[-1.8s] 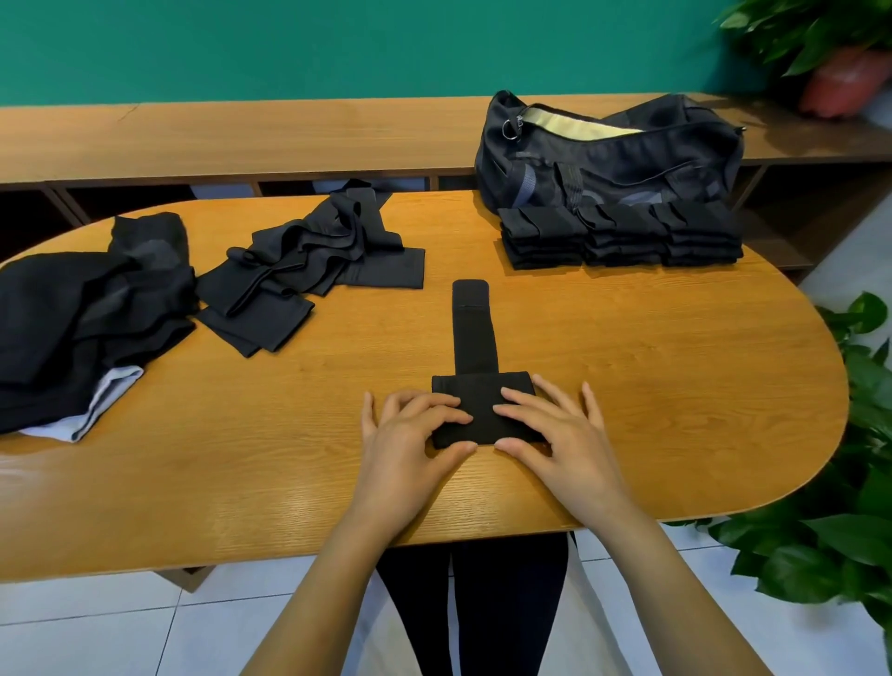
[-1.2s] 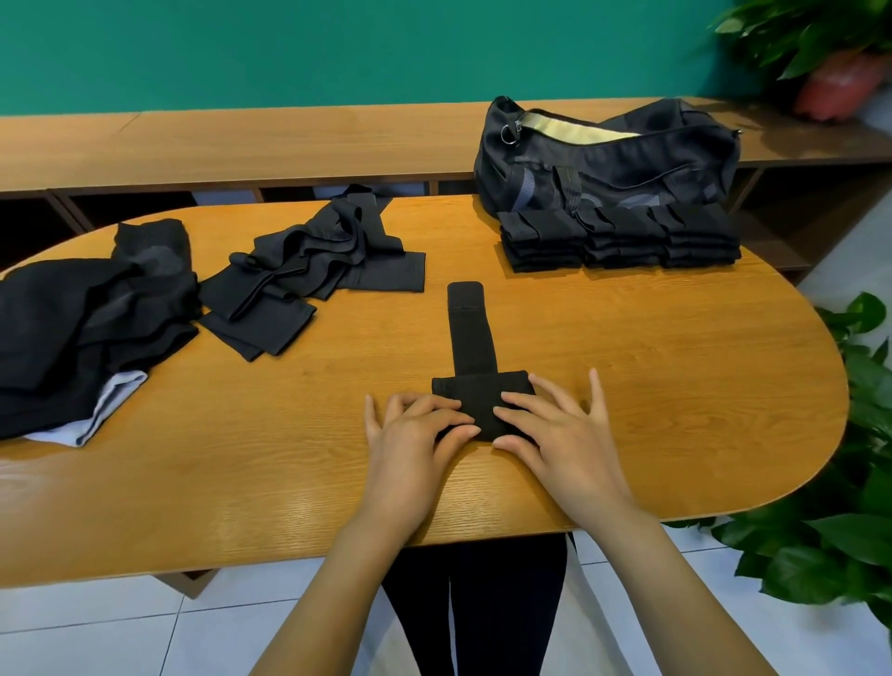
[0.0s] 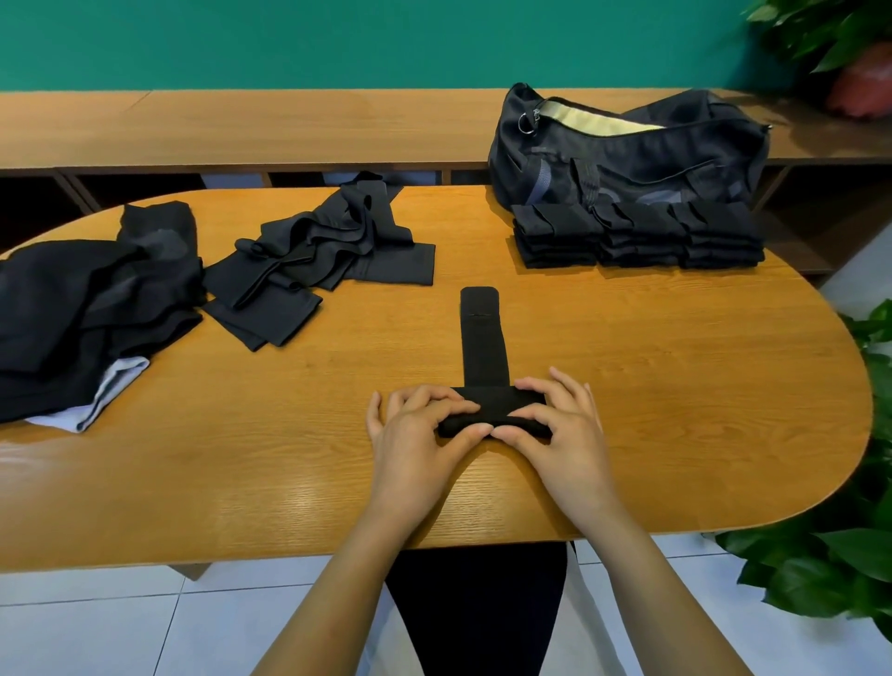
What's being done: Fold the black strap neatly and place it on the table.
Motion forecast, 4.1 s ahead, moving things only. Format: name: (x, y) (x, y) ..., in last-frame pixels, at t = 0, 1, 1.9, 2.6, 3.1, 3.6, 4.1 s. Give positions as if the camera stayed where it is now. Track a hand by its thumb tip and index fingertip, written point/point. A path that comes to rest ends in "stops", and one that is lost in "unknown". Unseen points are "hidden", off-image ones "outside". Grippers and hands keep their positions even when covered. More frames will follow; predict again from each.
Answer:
left hand: (487, 417)/(478, 400) (481, 417)/(472, 400) (485, 415)/(472, 403) (474, 405)/(466, 402) (473, 412)/(436, 373) (478, 446)/(473, 417) (475, 433)/(468, 424)
right hand: (497, 423)/(500, 420) (496, 421)/(499, 412) (497, 422)/(499, 410) (509, 414)/(515, 399) (500, 418)/(514, 374) (487, 450)/(479, 420) (489, 428)/(483, 426)

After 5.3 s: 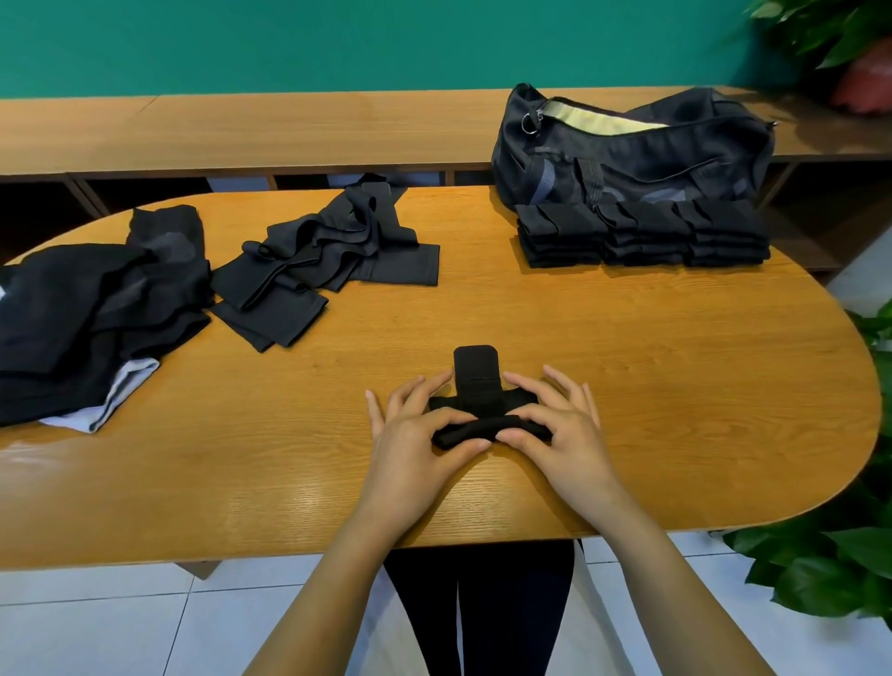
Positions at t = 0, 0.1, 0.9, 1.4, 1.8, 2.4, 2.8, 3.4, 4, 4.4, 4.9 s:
black wrist wrap strap: (484, 414) (485, 414) (489, 415) (489, 406) (477, 396) (480, 376) (539, 350) (742, 285) stops
black wrist wrap strap: (399, 263) (399, 263) (399, 263) (399, 263) (399, 263) (399, 263) (399, 263) (399, 263) (399, 263) (399, 263) (448, 302)
left hand: (487, 438)/(480, 417) (483, 431)/(475, 419) (477, 420)/(474, 406) (465, 417)/(462, 406) (448, 413)/(396, 342) (463, 401)/(470, 376) (494, 374)/(477, 337) (551, 330)/(539, 311) (472, 311)/(469, 291) (381, 270)/(366, 242) (379, 268)/(369, 261)
right hand: (496, 429)/(494, 424) (492, 434)/(493, 420) (490, 437)/(492, 410) (510, 415)/(514, 380) (506, 412)/(561, 336) (492, 424)/(481, 385) (550, 398)/(538, 348) (709, 296)/(738, 291) (528, 305)/(539, 266) (405, 296)/(413, 256) (457, 290)/(466, 296)

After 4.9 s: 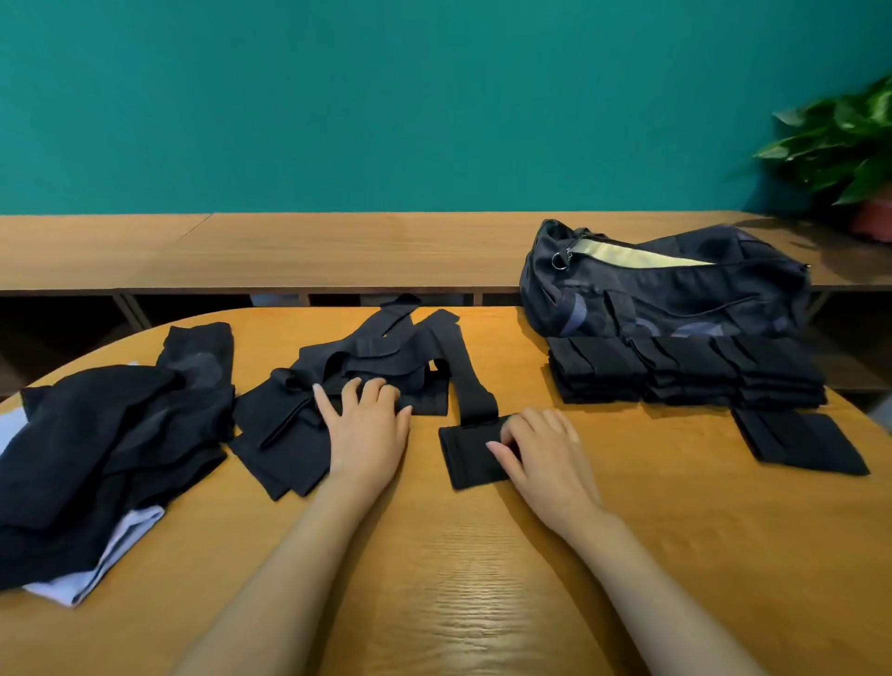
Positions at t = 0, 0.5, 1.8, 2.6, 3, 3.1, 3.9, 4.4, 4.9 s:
black wrist wrap strap: (478, 443) (489, 467) (524, 590) (521, 595) (524, 605) (520, 604) (522, 621) (523, 607) (522, 610)
left hand: (407, 406)/(397, 395) (431, 397)/(423, 372) (508, 667)/(507, 624) (510, 662)/(502, 647) (526, 671)/(511, 649) (518, 663)/(508, 643) (506, 651)/(495, 634) (515, 659)/(487, 653) (504, 638)/(492, 629)
right hand: (490, 438)/(499, 442) (474, 459)/(481, 416) outside/(537, 616) outside/(539, 640) (556, 659)/(542, 634) (547, 664)/(539, 631) (534, 666)/(537, 615) (546, 628)/(562, 594) (566, 647)/(562, 612)

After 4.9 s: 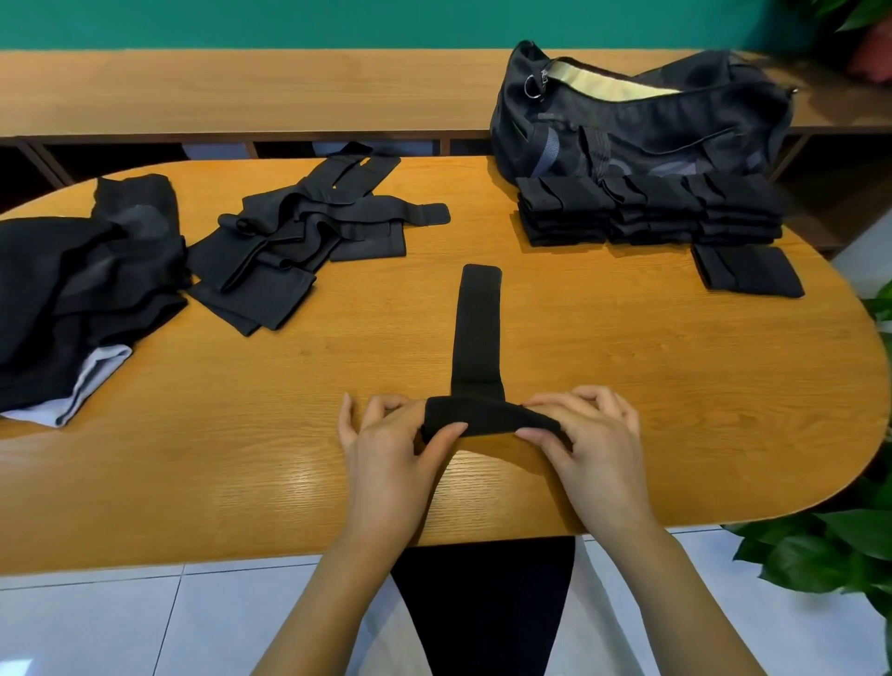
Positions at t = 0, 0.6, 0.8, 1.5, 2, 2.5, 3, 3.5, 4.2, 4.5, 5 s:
black wrist wrap strap: (482, 408) (482, 393) (485, 377) (478, 382) (478, 386) (479, 394) (480, 396) (482, 395) (481, 400) (483, 383) (474, 393)
left hand: (464, 419)/(455, 419) (456, 398)/(415, 339) (471, 416)/(462, 400) (467, 426)/(468, 416) (479, 432)/(473, 419) (482, 426)/(473, 418) (483, 415)/(473, 411) (476, 406)/(473, 384) (468, 402)/(455, 404) (464, 401)/(447, 398) (451, 407)/(432, 374)
right hand: (518, 425)/(517, 406) (518, 408)/(549, 344) (515, 412)/(531, 373) (488, 434)/(484, 409) (502, 418)/(490, 416) (502, 418)/(494, 418) (499, 415)/(489, 405) (496, 410)/(491, 392) (499, 424)/(507, 380) (513, 395)/(518, 363) (498, 394)/(528, 349)

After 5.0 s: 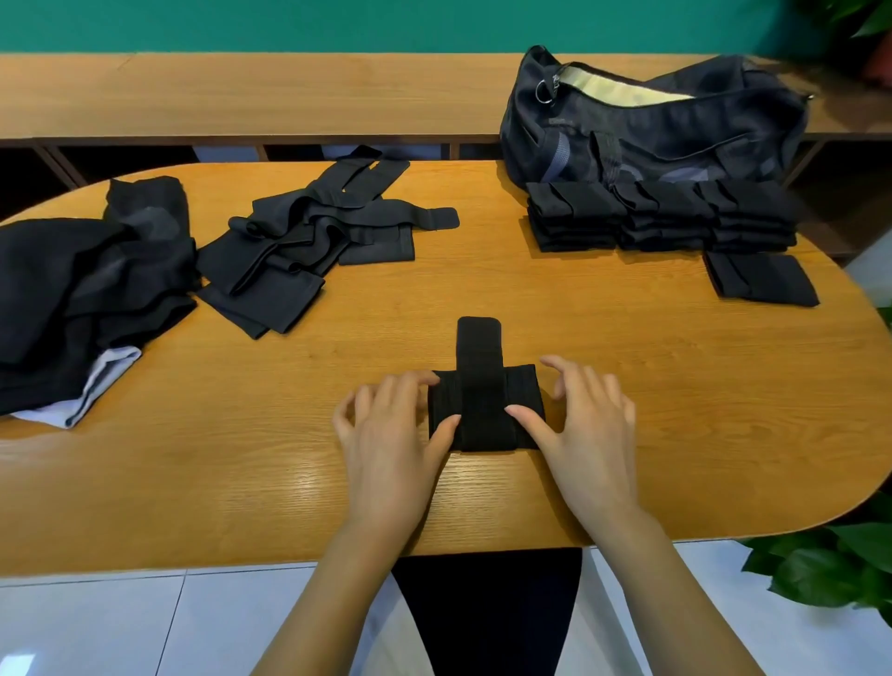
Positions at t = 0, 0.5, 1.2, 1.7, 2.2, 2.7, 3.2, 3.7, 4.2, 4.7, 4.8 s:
black wrist wrap strap: (484, 400) (484, 399) (486, 412) (487, 420) (487, 419) (488, 421) (485, 389) (475, 377) (483, 371) (560, 342) (599, 309)
left hand: (460, 414)/(442, 380) (485, 439)/(478, 424) (486, 436)/(475, 426) (492, 446)/(476, 415) (480, 428)/(466, 426) (482, 433)/(469, 420) (473, 397)/(449, 400) (460, 370)/(427, 338) (467, 381)/(461, 351) (539, 351)/(523, 317) (540, 332)/(520, 296)
right hand: (508, 401)/(538, 356) (498, 449)/(494, 416) (506, 433)/(502, 421) (501, 433)/(504, 425) (494, 435)/(501, 419) (498, 439)/(503, 421) (502, 399)/(522, 396) (494, 371)/(509, 326) (497, 388)/(497, 376) (549, 401)/(571, 399) (595, 365)/(610, 364)

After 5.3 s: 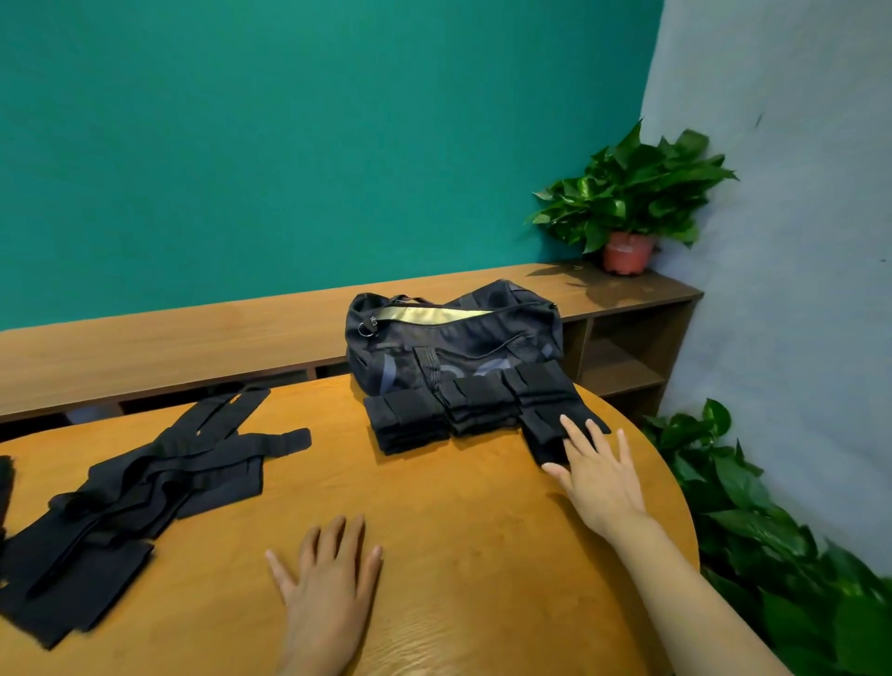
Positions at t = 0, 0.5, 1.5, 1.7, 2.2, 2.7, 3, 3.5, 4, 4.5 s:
black wrist wrap strap: (223, 484) (223, 484) (223, 484) (223, 484) (295, 562) (293, 559) (303, 601) (323, 640) (330, 641) (296, 674)
left hand: (376, 531)/(359, 502) (376, 537)/(362, 509) (190, 514)/(193, 485) (196, 497)/(198, 463) (187, 495)/(188, 471) (238, 466)/(220, 427) (228, 453)/(210, 430) (234, 461)/(221, 429) (276, 635)/(265, 575) outside
right hand: (545, 460)/(561, 442) (540, 471)/(546, 449) (222, 534)/(229, 480) (226, 519)/(242, 474) (298, 560)/(323, 575) (226, 500)/(245, 452) (237, 546)/(275, 486) (253, 571)/(297, 504) (333, 656)/(348, 571) outside/(302, 658)

